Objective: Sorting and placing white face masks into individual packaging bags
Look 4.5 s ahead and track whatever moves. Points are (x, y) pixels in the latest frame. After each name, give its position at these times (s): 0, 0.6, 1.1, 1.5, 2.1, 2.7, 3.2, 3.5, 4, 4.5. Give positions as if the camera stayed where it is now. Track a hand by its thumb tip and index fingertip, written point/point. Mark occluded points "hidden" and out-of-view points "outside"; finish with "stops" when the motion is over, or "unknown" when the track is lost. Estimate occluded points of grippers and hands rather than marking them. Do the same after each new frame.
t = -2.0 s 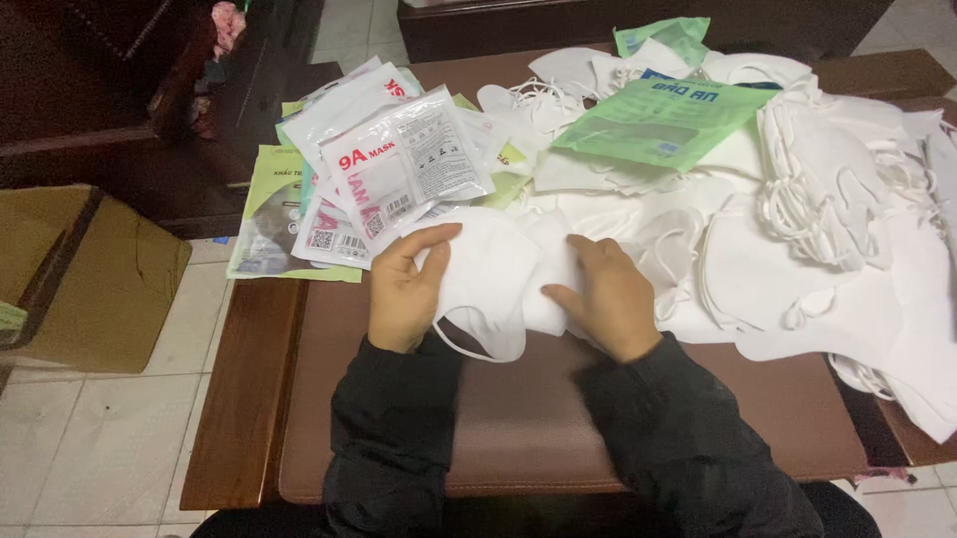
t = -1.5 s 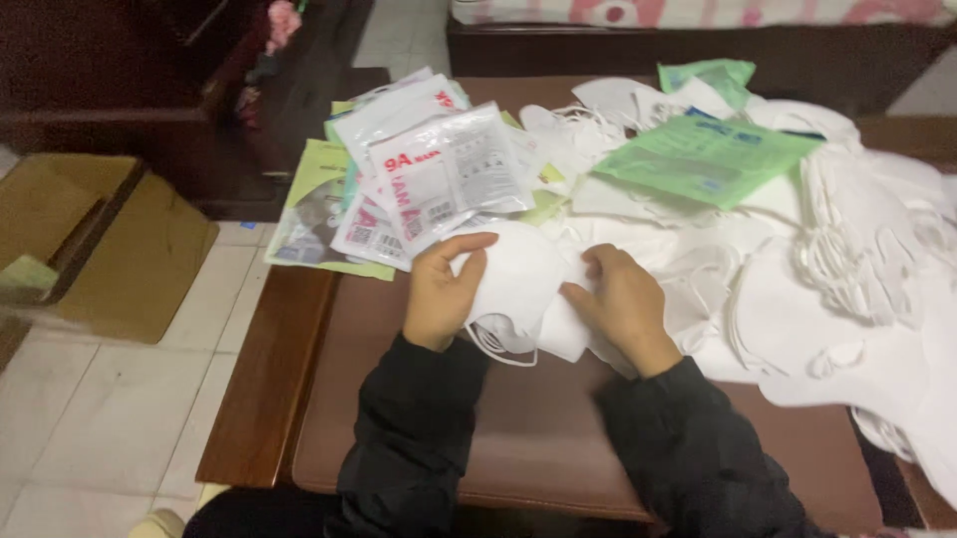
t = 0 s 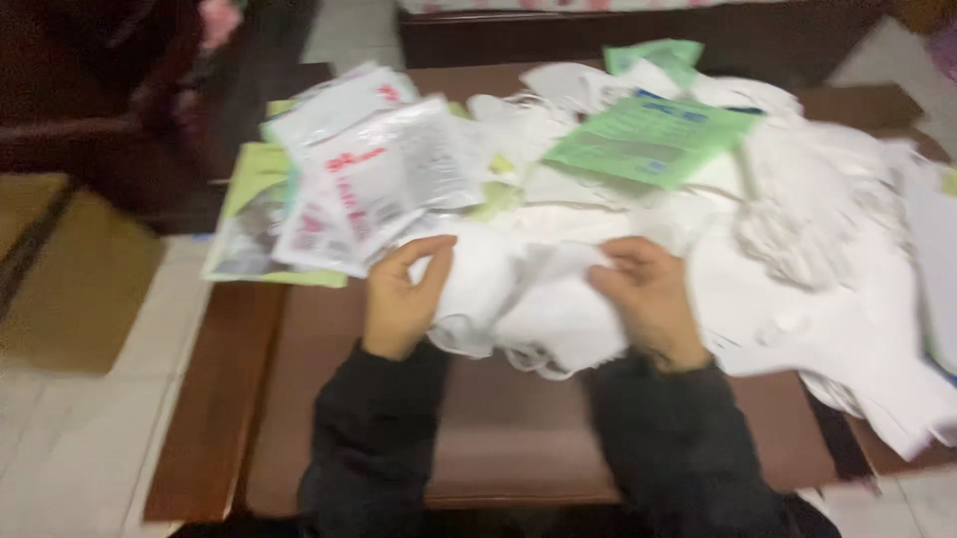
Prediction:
stack of white face masks: (476, 281) (507, 356) (498, 359) (518, 342) (457, 280) (437, 260) (493, 319) (477, 293) (498, 301) (469, 288)
white face mask: (561, 311) (544, 324) (536, 305) (536, 329) hidden hidden hidden hidden hidden hidden
white face mask: hidden hidden hidden hidden (533, 301) (540, 281) (506, 309) (491, 284) (506, 291) hidden
left hand: (444, 252)/(452, 238) (493, 267)/(505, 261) (494, 275)/(516, 288) (493, 278)/(505, 246) (416, 241)/(370, 185) (399, 245)/(401, 223) (478, 265)/(480, 258) (442, 237)/(458, 252) (471, 259)/(480, 229) (435, 255)/(439, 235)
right hand: (588, 270)/(597, 245) (572, 270)/(575, 254) (561, 258)/(567, 246) (554, 279)/(557, 275) (532, 277)/(555, 242) (584, 240)/(582, 236) (533, 269)/(540, 243) (538, 274)/(547, 256) (543, 263)/(550, 249) (525, 288)/(540, 231)

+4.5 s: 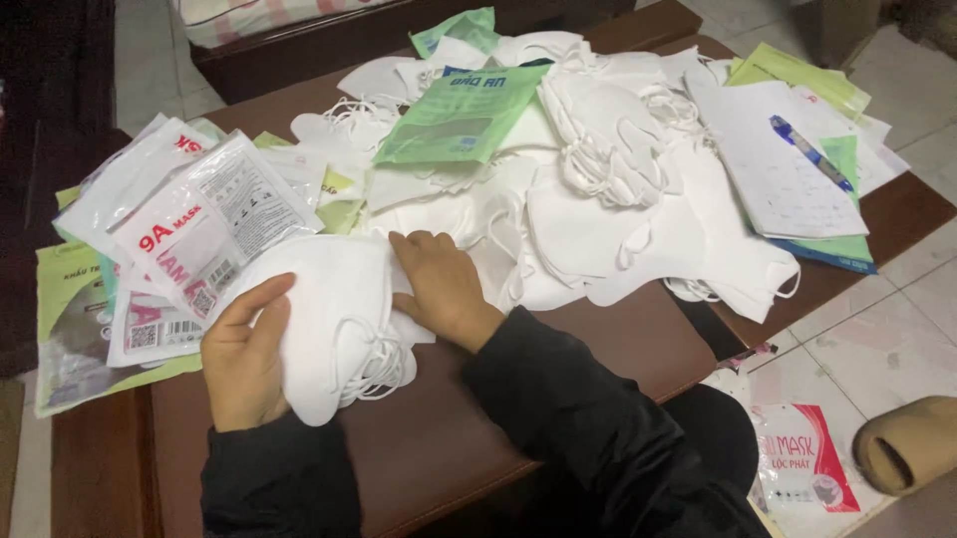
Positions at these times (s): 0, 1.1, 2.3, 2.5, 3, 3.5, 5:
stack of white face masks: (336, 321) (360, 389) (326, 347) (371, 376) (337, 333) (350, 327) (327, 320)
white face mask: (411, 299) (390, 360) hidden hidden hidden hidden hidden
white face mask: hidden hidden (414, 315) (393, 323) (414, 282) (356, 310) hidden
left hand: (284, 303)/(282, 281) (346, 329)/(348, 307) (247, 302)/(307, 288) (368, 307)/(367, 291) (243, 292)/(315, 278) (304, 306)/(277, 263) (286, 304)/(279, 281)
right hand: (398, 299)/(394, 238) (382, 301)/(394, 298) (420, 266)/(418, 243) (397, 278)/(398, 246) (445, 239)/(437, 230) (425, 247)/(419, 233) (430, 280)/(420, 244)

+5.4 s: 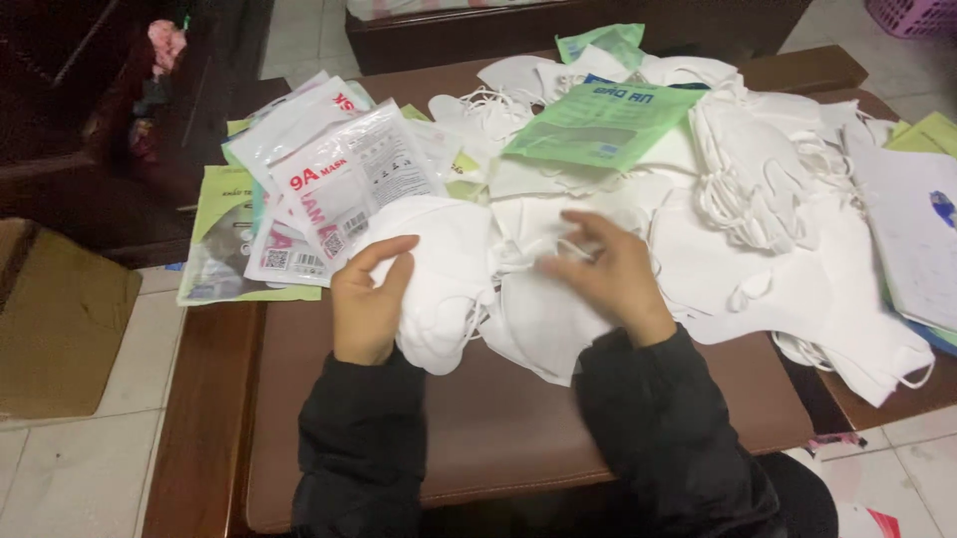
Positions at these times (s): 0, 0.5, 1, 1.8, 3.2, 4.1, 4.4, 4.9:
stack of white face masks: (438, 276) (435, 273) (445, 277) (478, 305) (476, 300) (452, 266) (444, 250) (448, 254)
left hand: (409, 259)/(412, 239) (405, 256)/(413, 238) (423, 250)/(429, 239) (409, 268)/(435, 266) (475, 348)/(469, 233) (465, 262)/(450, 228) (433, 249)/(435, 223) (445, 251)/(449, 222)
right hand: (540, 264)/(562, 214) (588, 221)/(595, 217) (575, 220)/(582, 221) (499, 301)/(496, 278) (497, 312)/(498, 286) (505, 283)/(508, 232) (527, 268)/(516, 232) (520, 274)/(510, 259)

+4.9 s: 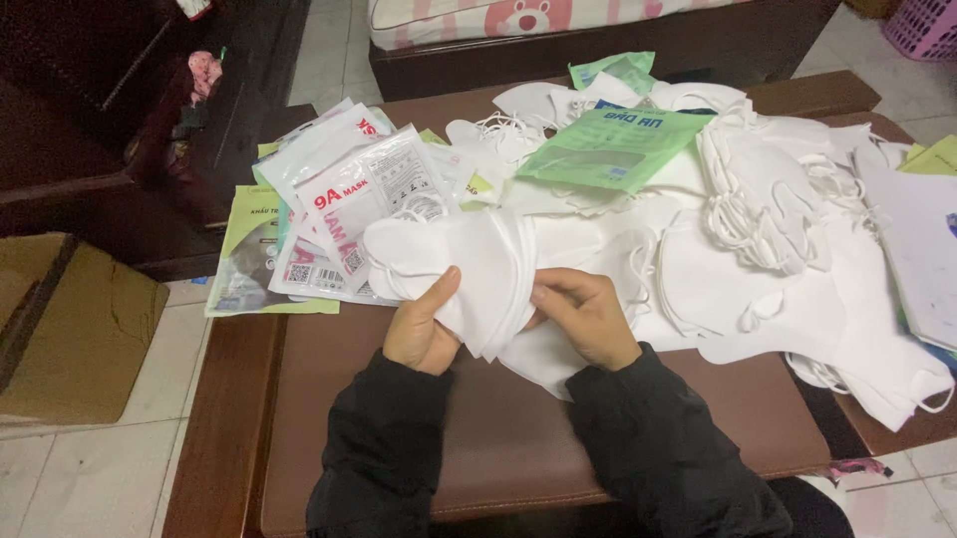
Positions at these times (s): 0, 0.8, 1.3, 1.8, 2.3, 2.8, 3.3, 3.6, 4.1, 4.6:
right hand: (530, 293)/(520, 277) (537, 299)/(536, 263) (525, 298)/(520, 258) (529, 297)/(532, 242) (532, 295)/(530, 246) (538, 293)/(541, 239) (535, 295)/(538, 245) stops

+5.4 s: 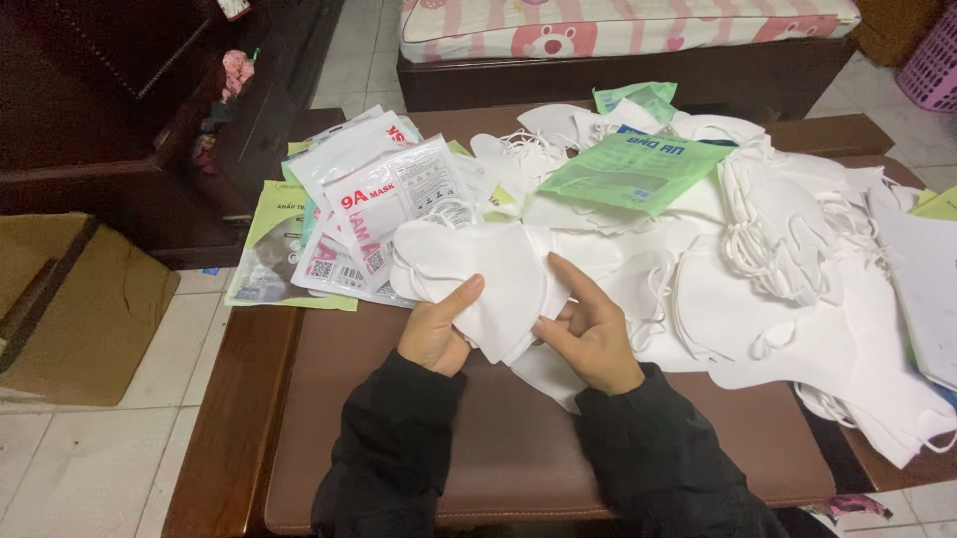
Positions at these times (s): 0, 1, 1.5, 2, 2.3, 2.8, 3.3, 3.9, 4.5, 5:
stack of white face masks: (483, 281) (505, 283) (477, 258) (520, 242) (596, 269) (574, 328) (546, 380) (535, 396) (535, 396) (531, 384)
green Bao An mask bag: (637, 170) (637, 170) (650, 169) (400, 366) (400, 400) (382, 390) (377, 395) (385, 428) (387, 424) (388, 421)
left hand: (483, 280)/(478, 250) (427, 263)/(360, 238) (615, 241)/(622, 204) (308, 338)/(302, 325) (330, 382)/(326, 353) (454, 414)/(448, 378) (444, 405)/(441, 390) (434, 474)/(438, 465) (348, 467)/(361, 447) (382, 463)/(392, 436)
right hand: (537, 324)/(555, 259) (539, 300)/(567, 248) (532, 301)/(542, 278) (564, 278)/(592, 254) (622, 305)/(649, 264) (618, 342)/(627, 298) (590, 368)/(597, 330) (444, 503)/(426, 483) (446, 517)/(417, 487) (539, 390)/(590, 322)

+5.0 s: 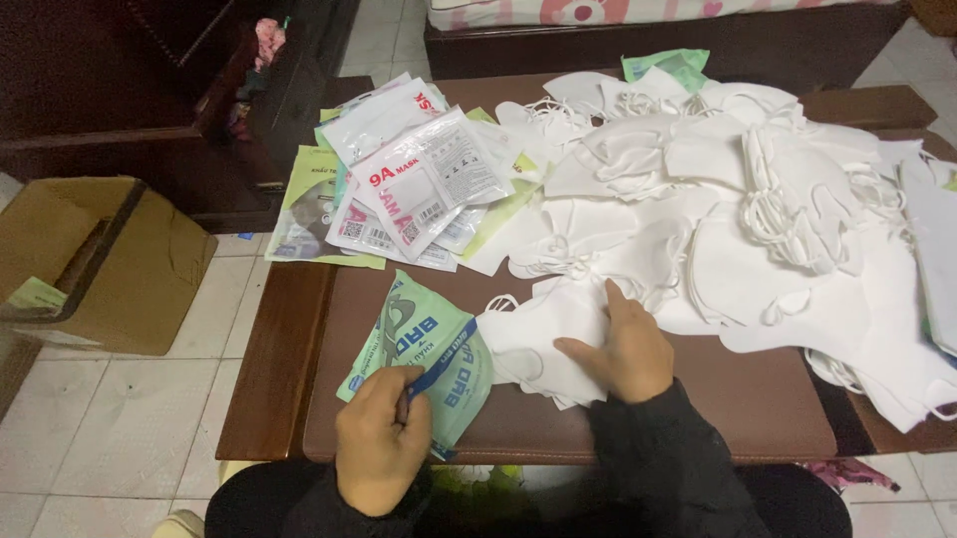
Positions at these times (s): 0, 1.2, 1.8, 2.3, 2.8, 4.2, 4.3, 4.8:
stack of white face masks: (550, 341) (515, 379) hidden hidden hidden hidden hidden hidden
green Bao An mask bag: (419, 359) (421, 345) (449, 343) (446, 345) (462, 424) (555, 178) stops
white and pink 9A mask bag: (431, 176) (431, 176) (431, 176) (431, 176) (431, 176) (408, 199) (409, 204) (387, 207)
left hand: (412, 398)/(421, 375) (473, 388)/(479, 362) (512, 402)/(520, 398) (513, 479)/(488, 377) (394, 479)/(424, 438) (415, 312)/(392, 278) (425, 283)/(392, 241) (376, 239)/(315, 228)
right hand: (558, 346)/(610, 284) (524, 367)/(528, 342) (497, 385)/(497, 389) (496, 398)/(484, 393) (524, 437)/(547, 314) (574, 210)/(598, 174) (554, 271)/(568, 241) (546, 380)/(549, 302)

